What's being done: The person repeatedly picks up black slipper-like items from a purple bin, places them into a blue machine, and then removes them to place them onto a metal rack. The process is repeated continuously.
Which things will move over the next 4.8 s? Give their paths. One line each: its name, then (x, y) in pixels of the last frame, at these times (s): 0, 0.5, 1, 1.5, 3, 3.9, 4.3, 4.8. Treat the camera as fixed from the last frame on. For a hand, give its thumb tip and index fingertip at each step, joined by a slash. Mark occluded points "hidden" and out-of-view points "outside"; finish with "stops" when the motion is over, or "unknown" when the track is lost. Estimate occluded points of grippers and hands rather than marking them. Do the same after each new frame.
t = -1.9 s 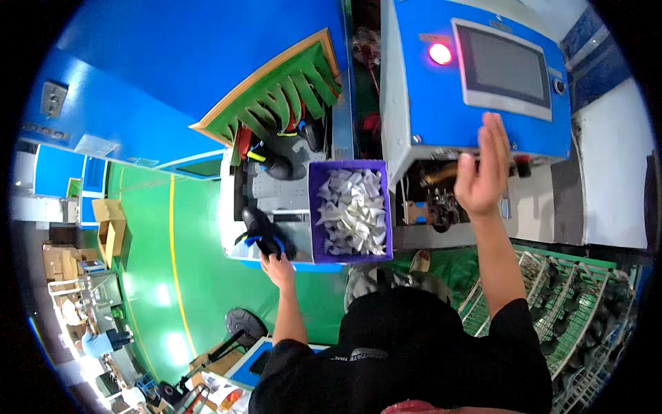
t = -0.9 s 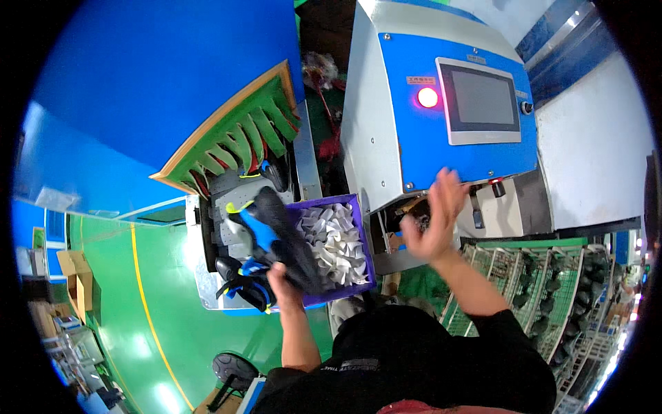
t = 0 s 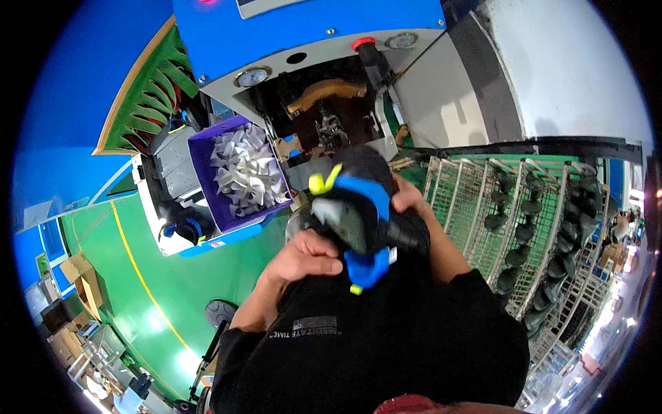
black and blue shoe: (184, 223) (184, 223) (184, 223) (184, 223) (184, 223) (184, 223) (172, 247) (240, 405)
black and blue shoe: (367, 212) (342, 195) (329, 130) (318, 126) (418, 220) (181, 222) (175, 237) (255, 383)
green shoe last: (341, 220) (336, 198) hidden hidden (465, 244) hidden hidden hidden
small white insert: hidden hidden (294, 185) (256, 183) hidden hidden hidden hidden
left hand: (341, 278)/(327, 279) (319, 172)/(327, 183) (294, 188)/(288, 197) (260, 186)/(259, 187) (353, 196)/(353, 205) (205, 246)/(204, 235) (213, 238)/(210, 242) (275, 376)/(277, 380)
right hand: (392, 208)/(365, 170) (372, 193)/(368, 157) (342, 139)/(357, 92) (340, 134)/(351, 96) (456, 241)/(465, 248) (413, 206)/(417, 196) (385, 174)/(384, 162) (336, 164)/(327, 153)

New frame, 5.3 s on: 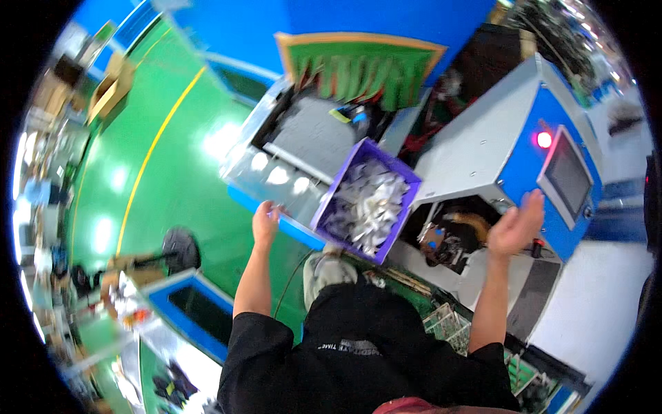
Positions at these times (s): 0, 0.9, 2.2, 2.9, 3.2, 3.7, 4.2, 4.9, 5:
black and blue shoe: (359, 116) (349, 148) (479, 321) (475, 322) (457, 320) (481, 289) (473, 256) (452, 299) (440, 317)
green shoe last: hidden hidden (475, 299) (480, 294) (443, 303) (475, 264) stops
small white insert: hidden hidden hidden hidden hidden (410, 264) (380, 224) hidden hidden
left hand: (275, 210)/(269, 204) (335, 185)/(323, 166) (450, 314)/(431, 306) (428, 263)/(423, 277) (434, 289)/(424, 291) (409, 268)/(403, 263) (386, 234)/(376, 234) (430, 276)/(423, 300) (421, 282)/(416, 303)
right hand: (519, 214)/(536, 201) (483, 224)/(510, 211) (469, 318)/(491, 298) (486, 313)/(477, 291) (451, 318)/(453, 289) (475, 281)/(491, 268) (456, 249)/(488, 238) (418, 316)/(452, 298) (412, 333)/(444, 308)

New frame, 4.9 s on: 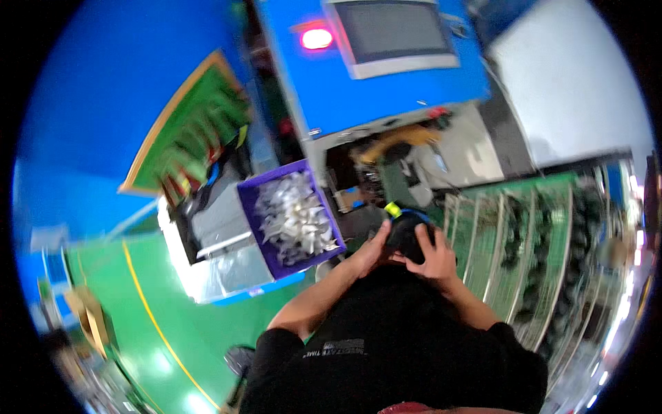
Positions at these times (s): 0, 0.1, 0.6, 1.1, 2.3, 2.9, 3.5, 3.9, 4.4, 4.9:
black and blue shoe: (408, 234) (412, 258) (420, 265) (482, 260) (207, 264) hidden hidden (224, 272) stops
black and blue shoe: (195, 197) (195, 197) (195, 197) (195, 197) (195, 197) (213, 174) (359, 243) (461, 256) (441, 234) (397, 183)
green shoe last: (397, 184) (397, 184) (432, 216) (508, 279) hidden hidden hidden hidden hidden hidden
small white insert: hidden hidden hidden hidden hidden hidden hidden hidden (386, 223) (344, 231)
left hand: (384, 220)/(403, 238) (384, 231)/(400, 246) (363, 242)/(366, 243) (429, 264)/(409, 244) (234, 257)/(219, 244) (216, 195)/(208, 196) (332, 241)/(321, 219) (398, 281)/(393, 282) (393, 226)/(386, 231) (349, 235)/(339, 245)
right hand: (408, 259)/(416, 222) (414, 279)/(416, 238) (427, 233)/(426, 203) (492, 279)/(495, 285) (352, 134)/(350, 97) (342, 154)/(346, 112) (338, 255)/(316, 193) (433, 236)/(416, 234) (433, 231)/(423, 195) (388, 187)/(387, 147)

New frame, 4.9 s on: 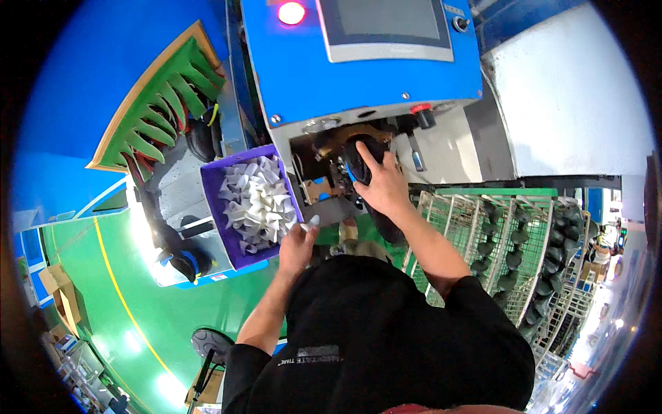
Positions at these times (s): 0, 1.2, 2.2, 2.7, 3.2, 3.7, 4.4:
black and blue shoe: (181, 255) (181, 255) (181, 255) (176, 255) (171, 256) (167, 256) outside
black and blue shoe: (372, 181) (383, 277) (392, 260) (416, 262) (356, 258) (189, 244) outside
green shoe last: hidden (374, 198) (452, 258) (452, 306) hidden hidden hidden
left hand: (316, 228)/(306, 236) (363, 246)/(370, 259) (376, 241)/(368, 233) (402, 251)/(393, 246) (316, 271)/(309, 262) (214, 269)/(205, 268) outside
right hand: (363, 183)/(367, 142) (387, 267)/(405, 230) (450, 286)/(456, 275) (447, 308)/(452, 314) (439, 290)/(453, 291) (414, 227)/(427, 219) (339, 223)/(325, 210)

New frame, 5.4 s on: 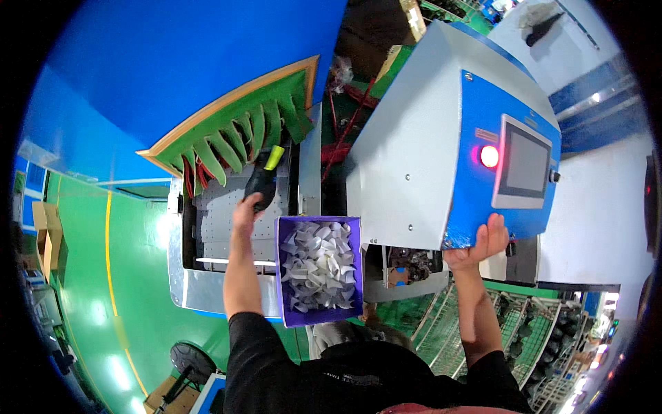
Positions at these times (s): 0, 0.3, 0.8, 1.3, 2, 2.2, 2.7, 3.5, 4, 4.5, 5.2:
black and blue shoe: (263, 182) (261, 229) (414, 307) (454, 317) (453, 298) (445, 280) (433, 274) (400, 348) (406, 328) (429, 347) (259, 277)
green shoe last: hidden (251, 197) (378, 297) (432, 299) (434, 274) (433, 276) (433, 281) (432, 288) (459, 348) (442, 392) hidden
left hand: (260, 195)/(262, 193) (257, 282)/(260, 266) (382, 335)/(360, 329) (406, 313)/(400, 319) (399, 307)/(394, 303) (378, 305)/(372, 302) (370, 299)/(364, 297) (396, 320)/(393, 323) (420, 311)/(411, 309) (441, 351)/(437, 341) (258, 328)/(257, 316)
right hand: (466, 254)/(483, 224) (454, 253)/(470, 231) (421, 316)/(427, 262) (468, 318)/(458, 286) (455, 292)/(470, 263) (433, 279)/(460, 245) (425, 268)/(454, 239) (430, 311)/(429, 290) (443, 361)/(452, 361) (446, 390)/(444, 396) (460, 305)/(460, 297)

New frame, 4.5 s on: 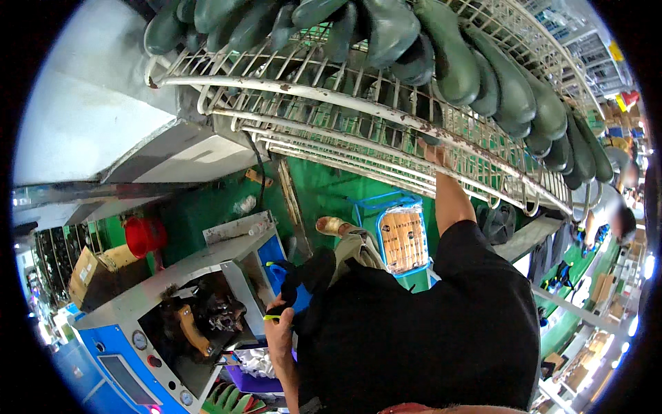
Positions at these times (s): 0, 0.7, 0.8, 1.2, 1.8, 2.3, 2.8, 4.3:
black and blue shoe: (303, 285) (277, 398) (295, 395) (307, 392) stops
black and blue shoe: hidden hidden hidden hidden (255, 395) (256, 401) (234, 399) (228, 335)
green shoe last: hidden hidden hidden hidden hidden hidden (250, 390) (228, 327)
left hand: (289, 309)/(284, 301) (300, 409)/(297, 403) (313, 397)/(314, 396) (286, 378)/(278, 377) (250, 388)/(253, 391) (265, 409)/(255, 400) (274, 403)/(247, 396) (251, 357)/(251, 351)
right hand: (427, 137)/(439, 131) (233, 293)/(228, 288) (205, 336)/(197, 333) (183, 393)/(167, 388) (192, 391)/(170, 385) (186, 392)/(168, 388) (240, 409)/(219, 393) (222, 341)/(195, 318)

